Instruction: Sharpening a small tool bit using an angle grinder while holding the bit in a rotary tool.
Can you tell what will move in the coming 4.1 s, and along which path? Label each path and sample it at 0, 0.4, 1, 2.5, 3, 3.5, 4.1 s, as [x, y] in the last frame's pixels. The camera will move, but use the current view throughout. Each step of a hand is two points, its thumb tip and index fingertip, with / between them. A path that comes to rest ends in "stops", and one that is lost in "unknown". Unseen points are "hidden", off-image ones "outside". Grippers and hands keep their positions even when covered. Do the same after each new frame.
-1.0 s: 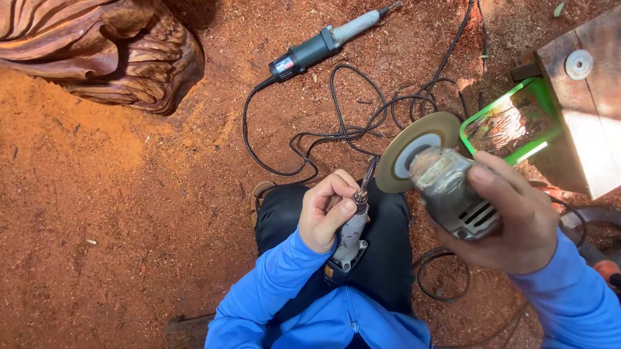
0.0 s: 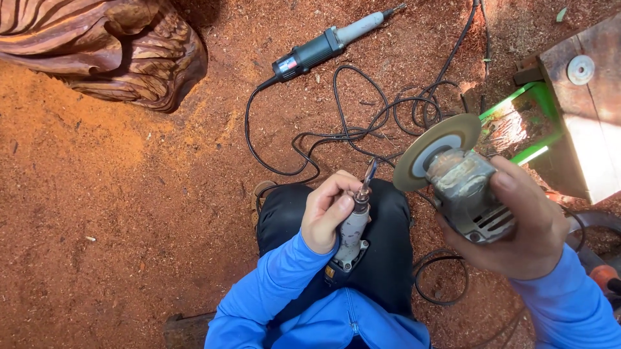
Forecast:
angle grinder with disc: [461, 185] [450, 191] [439, 192] [439, 181] [441, 179] [443, 179] [444, 184]
right hand: [449, 220]/[498, 177] [443, 225]/[480, 188] [439, 224]/[463, 186] [435, 214]/[473, 174] [435, 213]/[473, 175] [431, 209]/[476, 175] [443, 219]/[474, 175]

